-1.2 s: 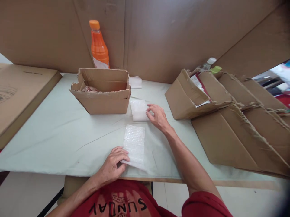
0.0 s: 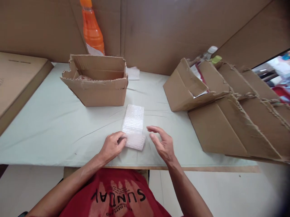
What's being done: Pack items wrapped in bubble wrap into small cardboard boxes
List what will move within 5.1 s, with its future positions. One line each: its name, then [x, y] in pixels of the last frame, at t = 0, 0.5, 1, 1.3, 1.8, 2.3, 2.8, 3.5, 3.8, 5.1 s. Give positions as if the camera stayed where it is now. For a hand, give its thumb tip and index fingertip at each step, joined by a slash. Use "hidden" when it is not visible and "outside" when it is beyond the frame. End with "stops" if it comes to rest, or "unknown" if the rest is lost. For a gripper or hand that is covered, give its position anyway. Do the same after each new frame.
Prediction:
bubble wrap sheet: [134, 134] [133, 127] [133, 127] [136, 126] [126, 139] [122, 132] [132, 130] [132, 131] [147, 75] [229, 132]
left hand: [124, 139]/[126, 140] [125, 142]/[129, 132] [125, 136]/[128, 127] [119, 139]/[116, 127] [125, 140]/[125, 135] [118, 135]/[119, 130] [122, 141]/[125, 128] [116, 129]/[118, 117] [83, 88]/[87, 77] [80, 100]/[69, 83]
right hand: [150, 135]/[147, 130] [137, 142]/[131, 138] [134, 145]/[130, 139] [135, 137]/[133, 132] [135, 139]/[135, 132] [131, 137]/[129, 135] [130, 135]/[129, 131] [132, 126]/[132, 123] [132, 60]/[134, 53] [132, 83]/[133, 76]

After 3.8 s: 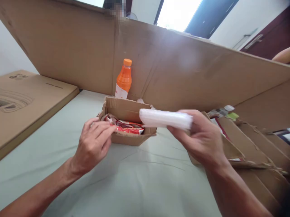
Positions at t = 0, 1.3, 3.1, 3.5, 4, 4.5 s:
small cardboard box with red snack packets: [127, 124] [127, 124] outside outside stops
bubble wrap sheet: [164, 119] outside stops
left hand: [108, 134]/[118, 127] [97, 140]/[92, 121] outside/[216, 198] outside/[210, 216] outside/[185, 213] outside
right hand: [170, 125]/[172, 118] [156, 133]/[157, 125] outside outside unknown

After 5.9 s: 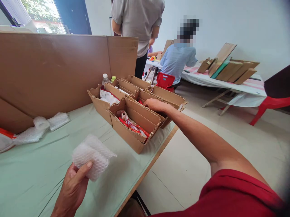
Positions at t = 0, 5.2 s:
bubble wrap sheet: [93, 157] [40, 127]
left hand: [94, 164]/[89, 148] [52, 131]/[45, 126]

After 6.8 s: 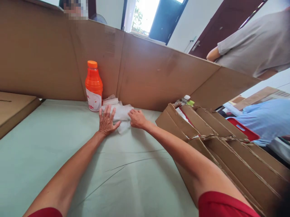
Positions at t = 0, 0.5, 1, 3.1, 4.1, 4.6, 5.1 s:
small cardboard box with red snack packets: [204, 169] [204, 169] [204, 169] [204, 169] [103, 196] [86, 142] [88, 143]
bubble wrap sheet: [181, 113] [182, 115] [185, 115] [114, 102] stops
left hand: [120, 121]/[115, 108] [118, 121]/[116, 115] [118, 119]/[115, 112] [94, 177]/[93, 165] outside/[55, 203] [70, 165]/[65, 153] [67, 163]/[64, 168]
right hand: [133, 119]/[129, 115] [177, 108]/[174, 109] [187, 112]/[188, 114] [209, 214]/[206, 188] [170, 213]/[163, 189] [115, 167]/[114, 149] [126, 105]/[126, 101]

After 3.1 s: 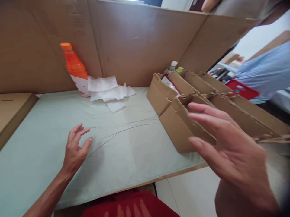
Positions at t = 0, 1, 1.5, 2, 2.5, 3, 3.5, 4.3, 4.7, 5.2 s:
small cardboard box with red snack packets: [188, 124] [103, 154] [83, 119] [85, 119] [83, 117] [79, 113] stops
bubble wrap sheet: [102, 83] [102, 83] [102, 83] [102, 82] [130, 117] [126, 139] [121, 141] [125, 155] [122, 156] [111, 133]
left hand: [91, 137]/[90, 131] [80, 173]/[70, 157] [74, 135]/[70, 129] [73, 136]/[72, 140] [72, 135]/[65, 131] [114, 161]/[122, 148] [112, 151]/[111, 140] [117, 155]/[119, 149] [116, 161]/[112, 144] [93, 152]/[93, 136]
right hand: [172, 141]/[169, 125] [148, 149]/[143, 137] [110, 133]/[108, 121] [114, 84]/[114, 81] [130, 140]/[135, 129] [128, 170]/[125, 153] [128, 164]/[121, 155] [128, 155]/[127, 144] [126, 158]/[126, 153] [122, 133]/[121, 128]

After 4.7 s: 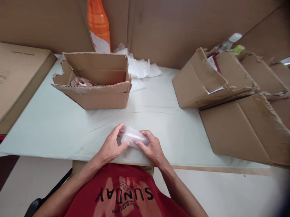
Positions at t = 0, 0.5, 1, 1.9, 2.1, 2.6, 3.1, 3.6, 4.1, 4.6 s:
small cardboard box with red snack packets: [96, 82] [96, 82] [96, 82] [96, 82] [96, 82] [122, 85] [82, 100] [42, 82] [4, 39] [19, 41]
bubble wrap sheet: [134, 138] [131, 112] [106, 79] [98, 79] [102, 77] [102, 77] [102, 77] [102, 77] hidden hidden
left hand: [127, 140]/[125, 124] [108, 127]/[110, 111] [97, 112]/[100, 109] [94, 111]/[98, 109] [78, 107]/[80, 104] [101, 103]/[97, 93] [81, 131]/[50, 112] [49, 104]/[6, 95] [26, 62]/outside [60, 84]/[39, 72]
right hand: [137, 141]/[138, 136] [144, 115]/[143, 110] [113, 75]/[113, 78] [107, 77]/[107, 78] [136, 60]/[136, 59] [137, 97]/[140, 94] [107, 102]/[109, 92] [80, 89]/[83, 72] [82, 93]/[77, 84] [79, 94]/[75, 87]

